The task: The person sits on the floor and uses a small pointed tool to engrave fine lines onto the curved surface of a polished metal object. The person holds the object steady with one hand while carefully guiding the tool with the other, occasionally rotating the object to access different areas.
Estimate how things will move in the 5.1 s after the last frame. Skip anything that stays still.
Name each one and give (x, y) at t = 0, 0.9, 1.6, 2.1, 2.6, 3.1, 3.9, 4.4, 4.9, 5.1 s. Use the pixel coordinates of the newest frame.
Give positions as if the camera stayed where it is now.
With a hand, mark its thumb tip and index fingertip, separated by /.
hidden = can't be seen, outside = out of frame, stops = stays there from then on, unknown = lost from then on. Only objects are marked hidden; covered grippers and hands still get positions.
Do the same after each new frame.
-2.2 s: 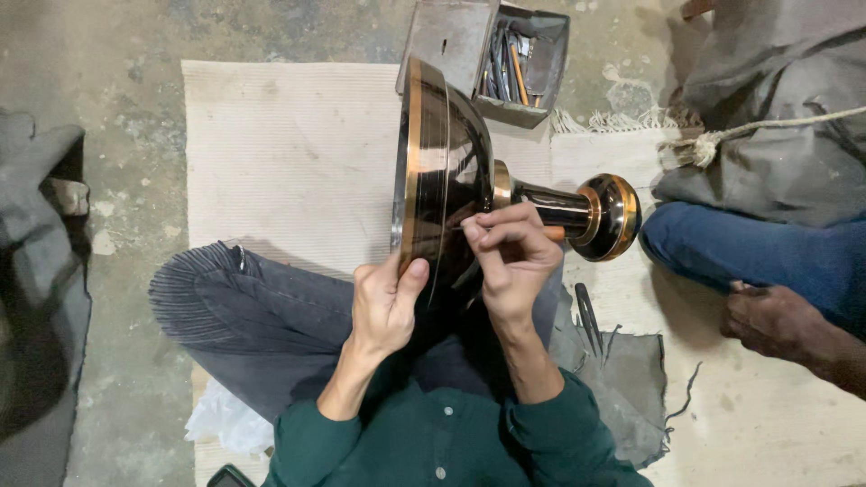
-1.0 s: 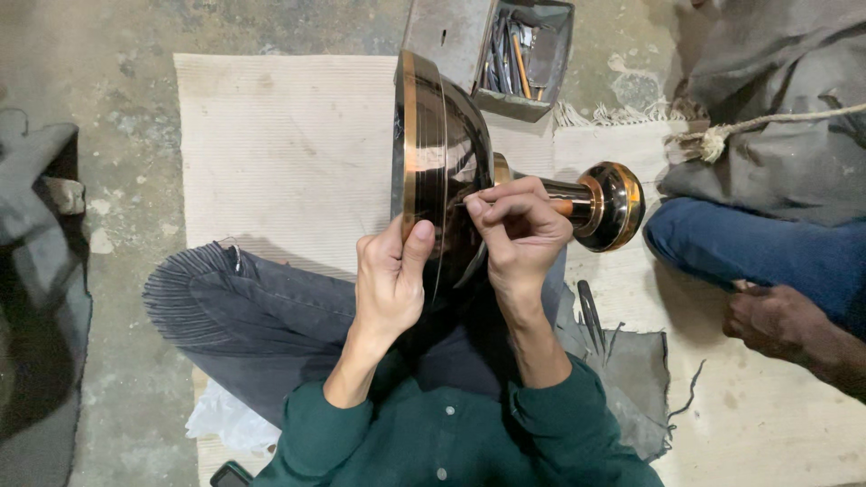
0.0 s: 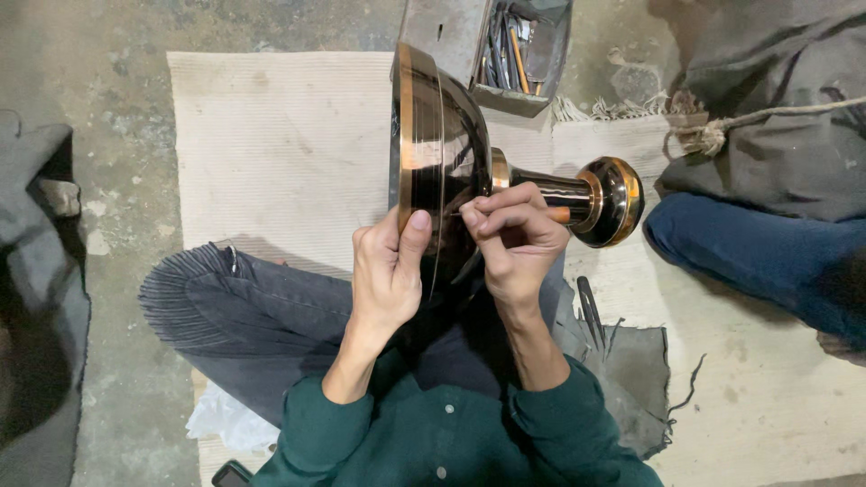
polished black and brass metal vase: (464, 173) (469, 172) (470, 172) (469, 171) (469, 169) (473, 169) (479, 160) (475, 162) (477, 155) (468, 164)
orange-handled engraving tool: (511, 211) (514, 226) (512, 232) (511, 236) (510, 238) (508, 241) (512, 222) (557, 215) (644, 226) (641, 233)
left hand: (424, 206)/(429, 226) (427, 196)/(430, 221) (428, 188)/(433, 212) (428, 185)/(430, 211) (429, 180)/(431, 201) (430, 172)/(432, 195) (434, 138)/(431, 165) (437, 140)/(434, 174) (425, 190)/(431, 198) (408, 181)/(406, 213)
right hand: (469, 211)/(481, 228) (472, 224)/(481, 242) (471, 230)/(481, 247) (470, 233)/(480, 252) (469, 232)/(480, 251) (467, 234)/(480, 255) (470, 216)/(482, 236) (520, 212)/(535, 213) (623, 228)/(656, 186) (625, 233)/(646, 193)

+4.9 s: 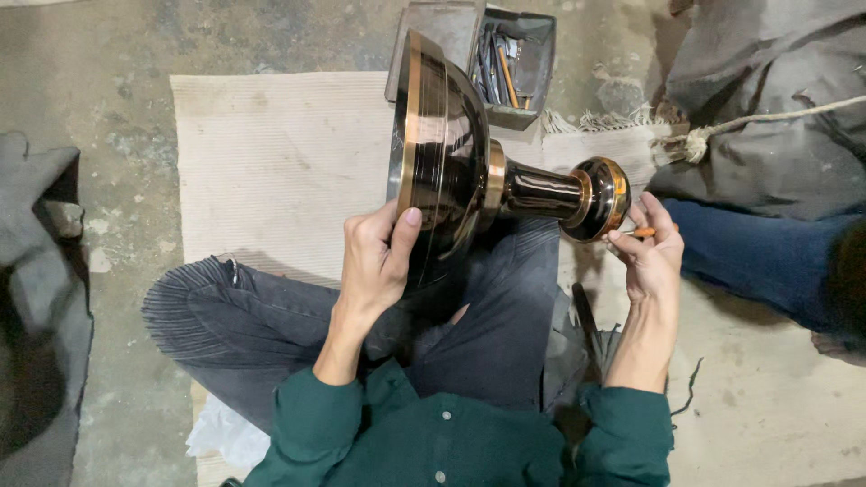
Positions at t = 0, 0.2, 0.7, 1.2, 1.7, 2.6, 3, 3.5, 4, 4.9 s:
polished black and brass metal vase: (465, 169) (457, 177) (463, 207) (453, 199) (449, 188) (449, 186) (452, 184) (453, 183) (454, 178) (457, 173)
orange-handled engraving tool: (631, 234) (629, 241) (641, 262) (506, 195) (501, 196) (500, 203) (501, 207) (501, 211) (501, 219) (498, 232)
left hand: (413, 203)/(421, 211) (398, 195)/(397, 225) (411, 197)/(409, 223) (408, 231)/(412, 228) (409, 239)/(416, 237) (409, 228)/(420, 229) (409, 221)/(420, 222) (408, 213)/(401, 213) (410, 202)/(397, 175) (409, 187)/(390, 157)
right hand: (611, 237)/(641, 195) (613, 241)/(632, 202) (604, 247)/(630, 226) (465, 191)/(476, 184) (463, 194)/(472, 198) (459, 202)/(470, 215) (461, 204)/(472, 220) (460, 208)/(470, 224) (459, 215)/(469, 233) (456, 227)/(467, 245)

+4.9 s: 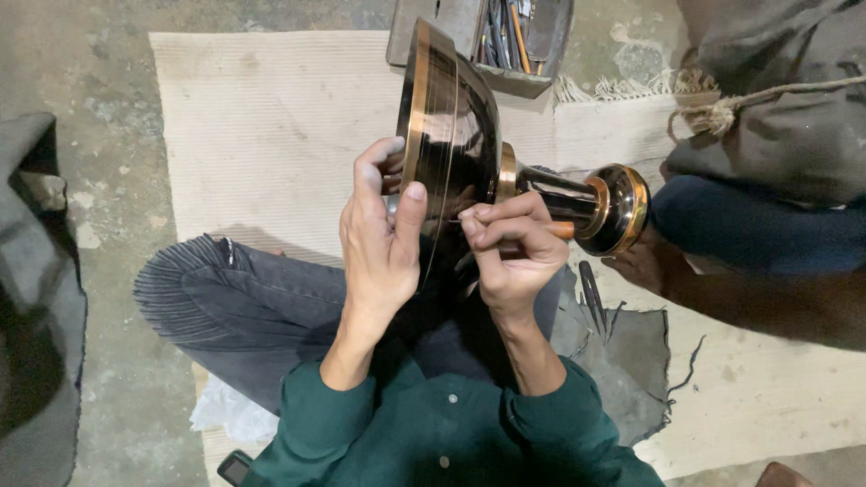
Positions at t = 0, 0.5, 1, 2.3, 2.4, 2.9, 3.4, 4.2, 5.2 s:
orange-handled engraving tool: (514, 225) (514, 231) (508, 220) (516, 185) (516, 186) (516, 188) (516, 199) stops
left hand: (418, 179)/(396, 142) (419, 175)/(408, 141) (414, 256)/(409, 255) (419, 215)/(413, 251) (418, 217)/(414, 250) (420, 214)/(417, 247) (419, 212)/(412, 248) (419, 198)/(414, 235) (418, 170)/(415, 209)
right hand: (468, 218)/(480, 238) (467, 225)/(476, 243) (463, 220)/(474, 237) (472, 182)/(486, 199) (472, 183)/(487, 200) (473, 186)/(485, 202) (471, 196)/(484, 214) (468, 199)/(482, 219) (468, 204)/(480, 221)

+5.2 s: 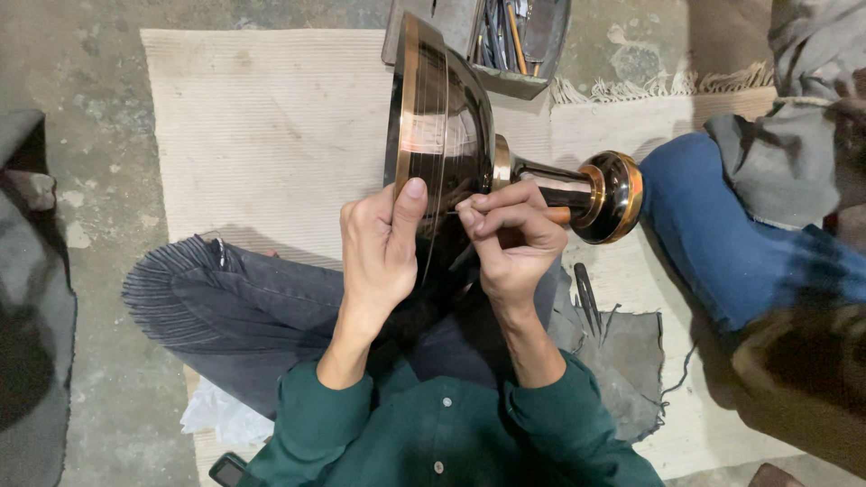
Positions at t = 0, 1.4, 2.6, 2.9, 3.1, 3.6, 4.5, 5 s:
polished black and brass metal vase: (467, 157) (472, 147) (477, 141) (479, 140) (482, 137) (479, 147) (471, 185) (467, 179)
orange-handled engraving tool: (511, 212) (515, 204) (512, 200) (514, 201) (515, 201) (552, 203) (672, 244) (516, 164)
left hand: (416, 178)/(413, 217) (428, 133)/(414, 181) (433, 94)/(426, 139) (436, 87)/(431, 133) (440, 81)/(431, 129) (432, 134)/(429, 156) (418, 177)/(407, 211) (416, 231)/(412, 219)
right hand: (466, 211)/(478, 229) (469, 199)/(479, 219) (470, 193)/(480, 213) (469, 194)/(479, 213) (471, 194)/(480, 214) (516, 203)/(530, 204) (639, 230)/(658, 219) (471, 165)/(482, 166)

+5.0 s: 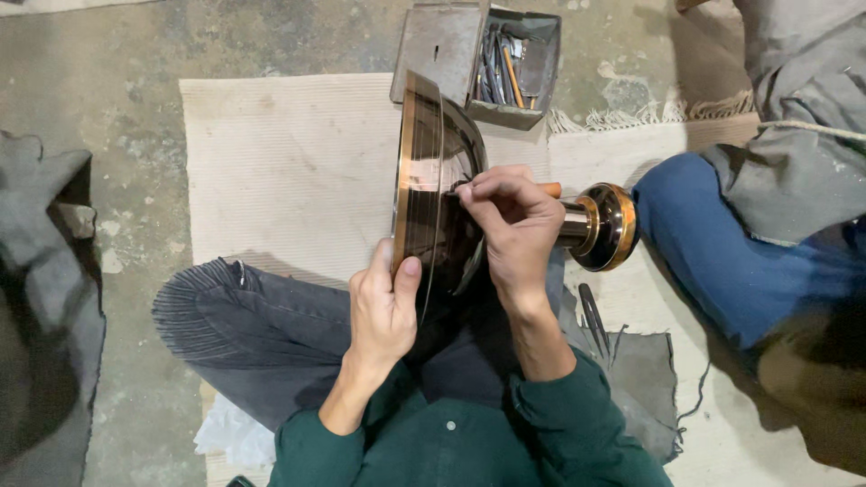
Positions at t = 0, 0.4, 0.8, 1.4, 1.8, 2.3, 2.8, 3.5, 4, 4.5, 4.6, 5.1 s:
polished black and brass metal vase: (460, 206) (455, 195) (458, 191) (459, 190) (460, 186) (461, 183) (462, 180) (463, 176) (466, 172) stops
orange-handled engraving tool: (506, 191) (507, 189) (506, 191) (508, 192) (506, 198) (507, 203) (506, 208) (505, 217) stops
left hand: (413, 254)/(411, 244) (409, 254)/(408, 251) (410, 249)/(411, 247) (410, 244)/(411, 242) (411, 236)/(410, 237) (411, 227)/(411, 231) (411, 221)/(413, 224) (413, 207)/(416, 211) (416, 192)/(414, 202) (418, 183)/(417, 191) (418, 180)/(416, 191) (419, 176)/(417, 191)
right hand: (465, 193)/(474, 193) (463, 189)/(473, 192) (462, 191)/(473, 198) (463, 189)/(474, 199) (462, 196)/(473, 208) (463, 201)/(474, 213) (463, 206)/(472, 221) (461, 215)/(470, 227) (461, 217)/(470, 232) (463, 211)/(471, 221) stops

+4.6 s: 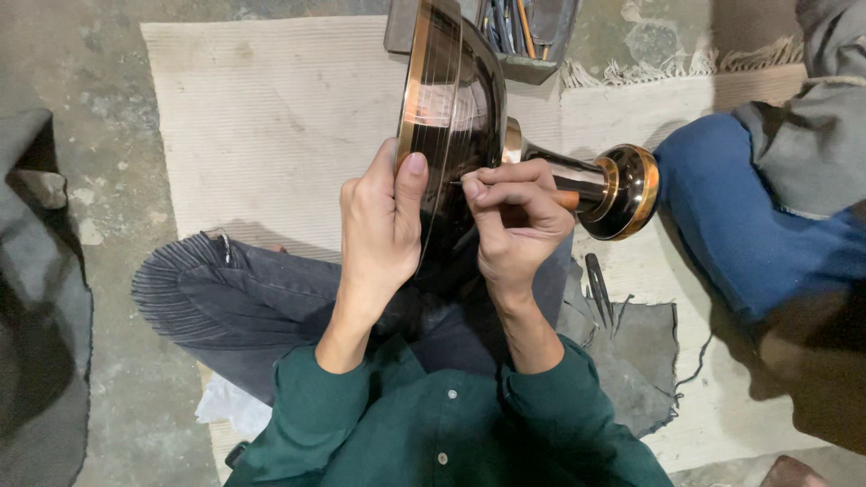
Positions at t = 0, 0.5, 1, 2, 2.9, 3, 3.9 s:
left hand: (419, 149)/(416, 161) (419, 144)/(417, 161) (420, 133)/(418, 150) (428, 95)/(432, 118) (435, 79)/(438, 100) stops

